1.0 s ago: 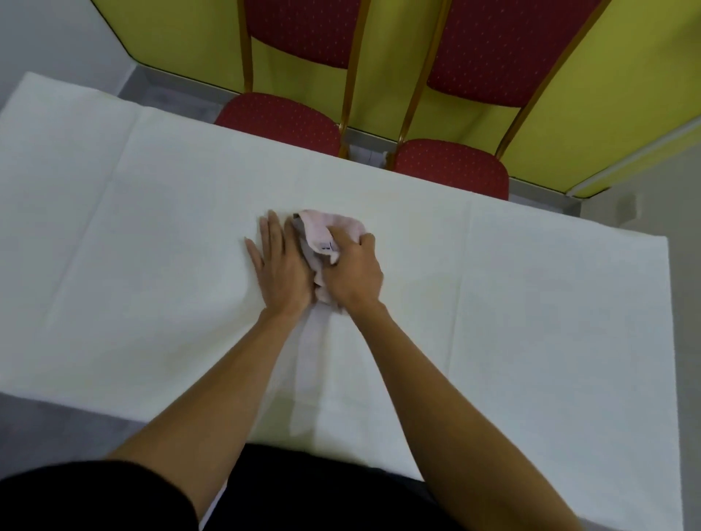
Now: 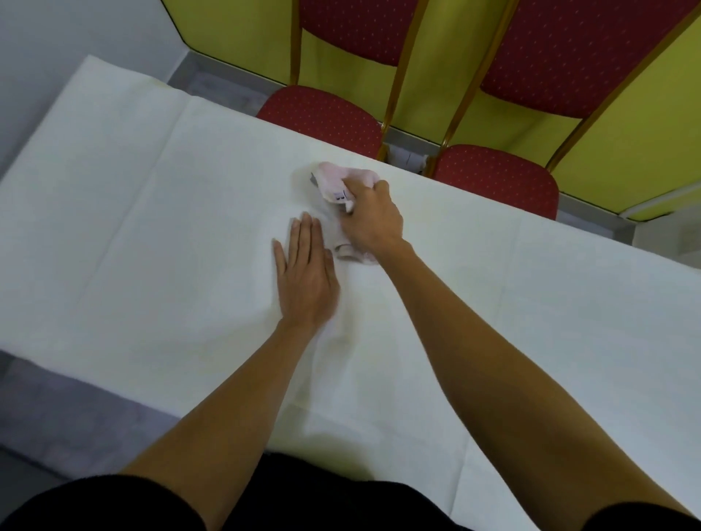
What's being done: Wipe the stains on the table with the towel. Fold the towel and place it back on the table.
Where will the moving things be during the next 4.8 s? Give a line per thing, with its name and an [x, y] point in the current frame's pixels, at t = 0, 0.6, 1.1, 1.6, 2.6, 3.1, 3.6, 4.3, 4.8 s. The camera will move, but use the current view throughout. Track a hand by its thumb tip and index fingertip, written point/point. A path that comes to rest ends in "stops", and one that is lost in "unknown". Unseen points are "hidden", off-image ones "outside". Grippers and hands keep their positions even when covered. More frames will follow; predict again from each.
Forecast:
pink towel: [346, 206] [272, 270] [216, 365] [170, 348] [273, 351] [282, 365] [281, 394] [315, 394] [316, 400]
left hand: [323, 253]/[312, 221] [172, 310]/[151, 284] [138, 329]/[121, 302] [73, 349]/[47, 325] [100, 330]/[97, 307] [261, 343]/[264, 335] [267, 374]/[264, 374] [246, 376]/[248, 363] [300, 410]/[309, 365]
right hand: [341, 206]/[344, 181] [272, 284]/[266, 250] [217, 376]/[202, 343] [181, 369]/[165, 330] [267, 364]/[275, 324] [309, 371]/[344, 360] [310, 386]/[317, 389] [368, 392]/[374, 400] [353, 408]/[359, 408]

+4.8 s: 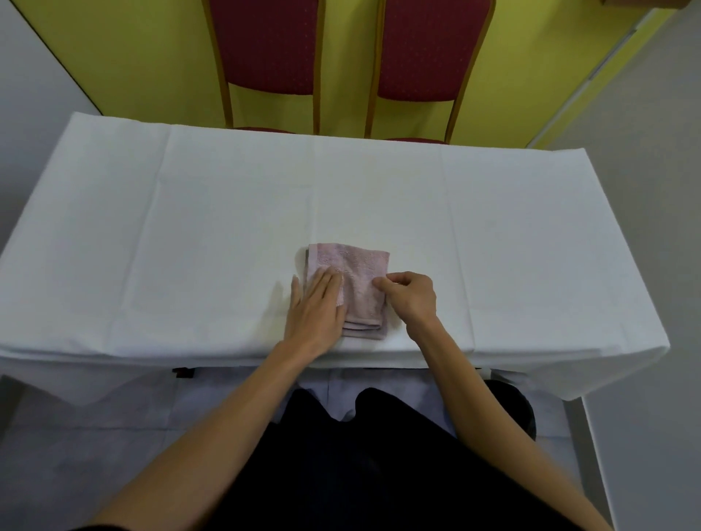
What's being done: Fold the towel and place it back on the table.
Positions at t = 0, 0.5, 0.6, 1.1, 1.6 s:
left hand: [340, 299]/[335, 268] [343, 285]/[340, 256] [341, 289]/[334, 260] [335, 317]/[321, 289] [337, 335]/[325, 304]
right hand: [378, 280]/[383, 283] [356, 284]/[360, 262] [357, 294]/[366, 266] [361, 303]/[372, 270] [367, 332]/[370, 300]

